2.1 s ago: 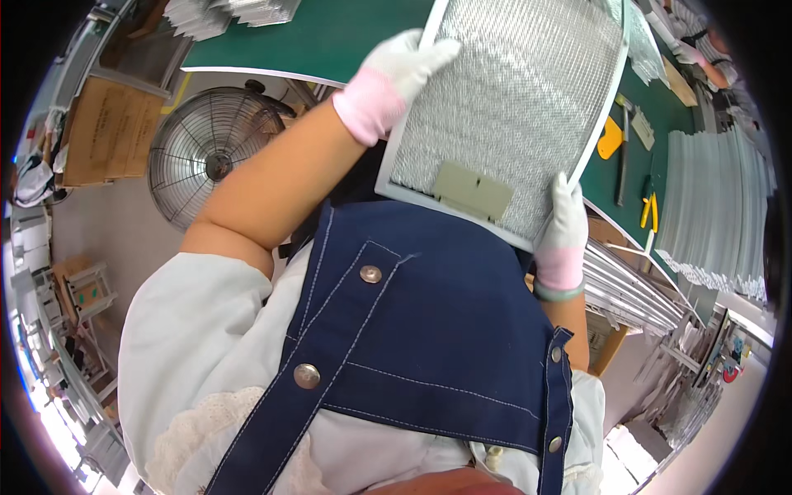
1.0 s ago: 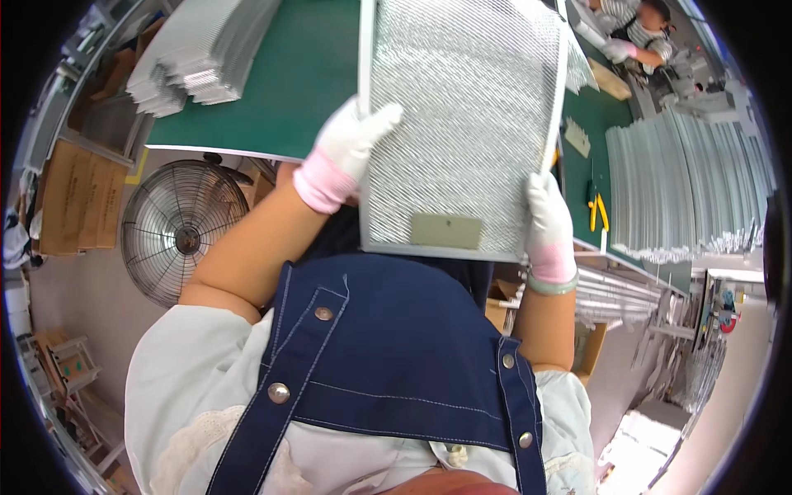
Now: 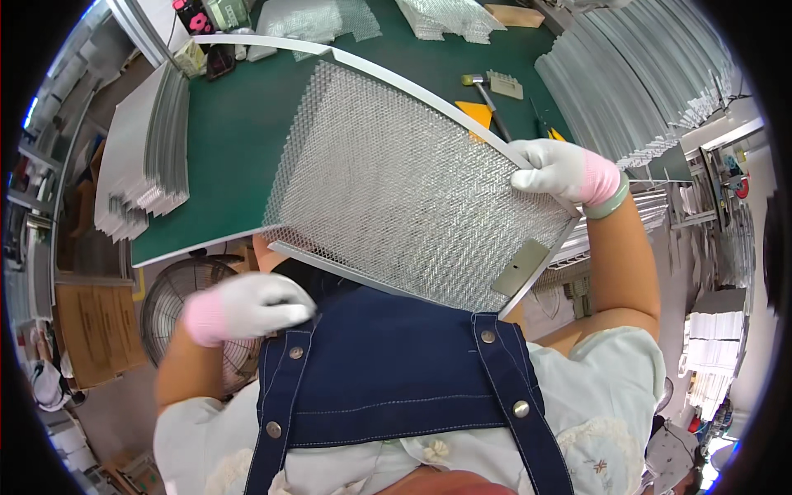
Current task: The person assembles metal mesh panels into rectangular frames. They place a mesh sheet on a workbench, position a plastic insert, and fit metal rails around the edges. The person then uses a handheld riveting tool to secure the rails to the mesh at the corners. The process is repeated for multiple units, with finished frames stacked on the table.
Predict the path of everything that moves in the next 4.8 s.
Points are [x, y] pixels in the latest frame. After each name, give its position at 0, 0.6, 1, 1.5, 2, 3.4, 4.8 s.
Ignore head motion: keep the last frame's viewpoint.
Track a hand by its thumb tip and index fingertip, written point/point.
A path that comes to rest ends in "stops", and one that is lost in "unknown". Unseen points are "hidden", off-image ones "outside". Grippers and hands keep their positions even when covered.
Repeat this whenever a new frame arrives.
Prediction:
metal-framed mesh panel: [415, 188] [392, 237] [394, 232] [381, 239] [380, 238] [446, 180] [344, 242]
left hand: [306, 316]/[305, 316] [434, 174]/[412, 155] [388, 160]/[362, 146] [361, 163]/[336, 154] [331, 164]/[325, 161] [396, 277]/[390, 253] [310, 172]/[299, 169]
right hand: [512, 183]/[488, 173] [457, 167]/[482, 164] [467, 167]/[487, 166] [397, 158]/[422, 158] [379, 157]/[394, 159] [501, 126]/[505, 139] [360, 152]/[382, 142]

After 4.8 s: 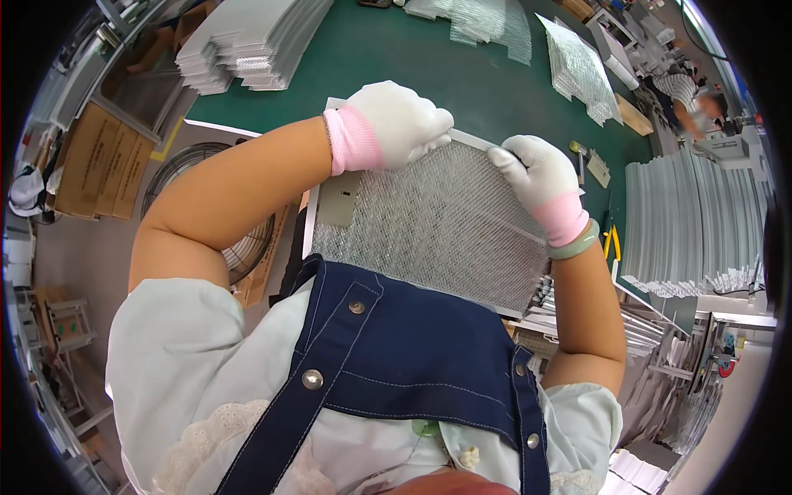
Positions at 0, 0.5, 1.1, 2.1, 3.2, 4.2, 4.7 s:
metal-framed mesh panel: [427, 217] [433, 221] [436, 223] [440, 224] [446, 224] [454, 218] [439, 225]
left hand: [437, 140]/[426, 130] [471, 163]/[451, 152] [478, 185]/[468, 169] [492, 165]/[465, 156] [509, 179]/[490, 165] [533, 176]/[518, 165] [518, 191]/[503, 178]
right hand: [491, 152]/[507, 156] [495, 163]/[506, 161] [501, 176]/[511, 171] [515, 173]/[523, 170] [537, 189]/[545, 192] [550, 184]/[540, 176] [531, 199]/[540, 188]

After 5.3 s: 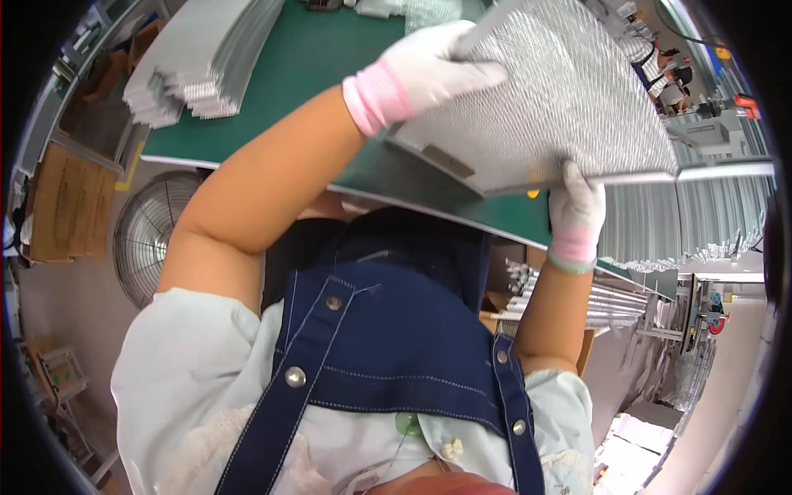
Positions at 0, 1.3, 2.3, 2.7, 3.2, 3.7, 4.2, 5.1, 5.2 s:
metal-framed mesh panel: [544, 105] [532, 105] [529, 96] [531, 90] [548, 155] [488, 190] [501, 188] [489, 190] [489, 191]
left hand: [499, 79]/[501, 63] [409, 155]/[415, 142] [519, 20]/[525, 11] [515, 22]/[520, 12] [564, 82]/[573, 59] [501, 117]/[498, 101] [505, 112]/[499, 85] [494, 120]/[485, 90] [492, 122]/[484, 94]
right hand: [561, 173]/[575, 143] [482, 199]/[484, 182] [619, 100]/[625, 93] [614, 101]/[625, 70] [642, 162]/[654, 129] [558, 164]/[557, 142] [562, 168]/[561, 148] [556, 166]/[556, 147] [555, 168]/[555, 148]

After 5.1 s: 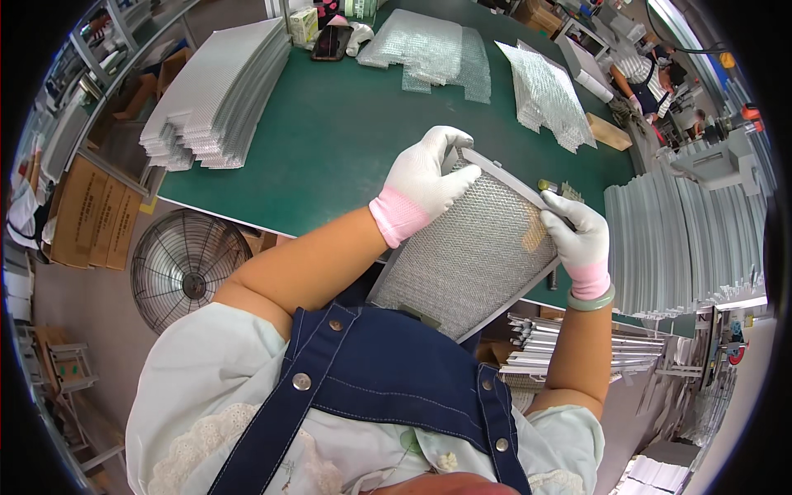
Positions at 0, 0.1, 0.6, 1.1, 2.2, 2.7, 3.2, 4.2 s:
metal-framed mesh panel: [470, 247] [470, 249] [491, 257] [488, 144] [509, 153] [517, 138] [511, 136] [512, 151]
small black-handled hammer: [548, 189] [548, 189] [548, 189] [548, 189] [634, 276] [589, 233] [575, 274] [575, 274]
orange and gray power fastening tool: [723, 151] [723, 151] [723, 151] [723, 151] [723, 151] [723, 151] [723, 118] [734, 224]
left hand: [473, 174]/[464, 143] [471, 177]/[464, 147] [469, 206]/[457, 157] [533, 280]/[541, 220] [542, 267]/[530, 230] [538, 261]/[539, 222] [547, 260]/[550, 221] [568, 260]/[557, 223]
right hand: [544, 217]/[544, 197] [542, 219]/[543, 197] [566, 235]/[571, 209] [485, 274]/[489, 261] [636, 299]/[644, 266] [566, 254]/[571, 239] [739, 117]/[737, 105] [753, 200]/[747, 165]

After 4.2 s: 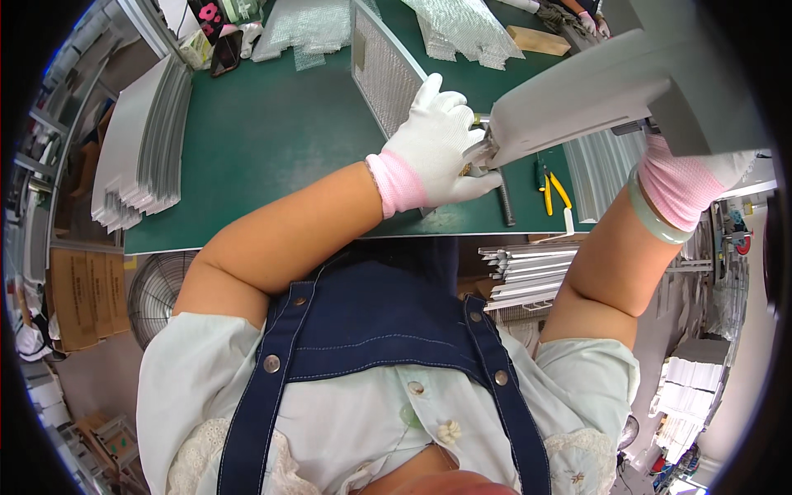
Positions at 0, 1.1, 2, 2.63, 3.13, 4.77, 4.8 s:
metal-framed mesh panel: [396, 93] [399, 93] [336, 179] [462, 280] [470, 289] [480, 244] [481, 243]
orange and gray power fastening tool: [662, 74] [565, 49] [635, 97] [554, 133] [539, 141] [605, 135] [589, 130]
left hand: [495, 184]/[474, 149] [492, 183]/[491, 147] [309, 108]/[292, 98] [405, 279]/[418, 266] [423, 285]/[434, 275] [474, 218]/[456, 205] [473, 218]/[456, 204]
right hand: [702, 55]/[678, 13] [611, 3]/outside [660, 48]/[654, 52] [615, 73]/[624, 66] [603, 71]/[610, 59] [720, 98]/[691, 59] [713, 91]/[684, 54]

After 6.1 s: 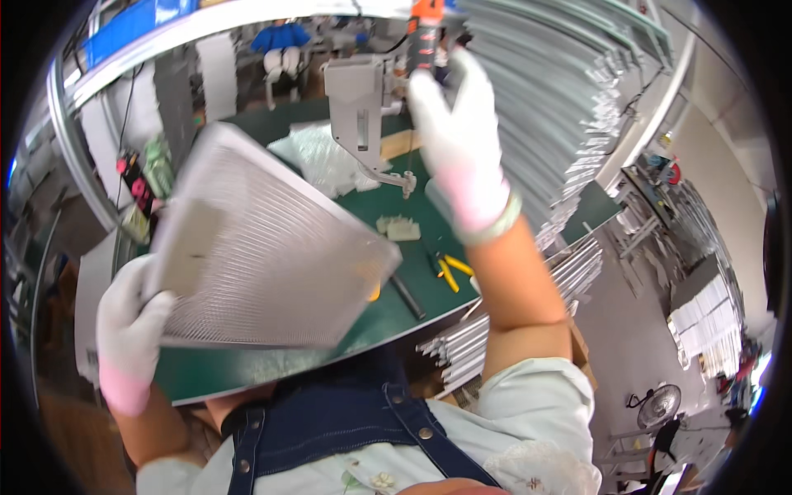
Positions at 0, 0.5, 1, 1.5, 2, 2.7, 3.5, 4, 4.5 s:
metal-framed mesh panel: [266, 247] [540, 108] [600, 4] outside hidden hidden hidden hidden hidden
notched metal mesh sheets: hidden hidden hidden hidden [95, 301] [69, 279] [292, 289] [283, 281] [277, 296]
left hand: [171, 303]/[177, 267] [311, 359]/[307, 294] [278, 314]/[274, 285] [258, 320]/[257, 297] [83, 338]/[64, 330] [65, 350]/[64, 346] [258, 366]/[230, 343] [252, 322]/[244, 317] [235, 330]/[228, 303]
right hand: [400, 101]/[431, 68] [643, 252]/[648, 237] [702, 51]/[704, 74] [636, 9]/[644, 29] [525, 149]/[529, 124] [336, 338]/[330, 317] [332, 263]/[318, 271] [334, 291]/[336, 269] [334, 286]/[325, 282]

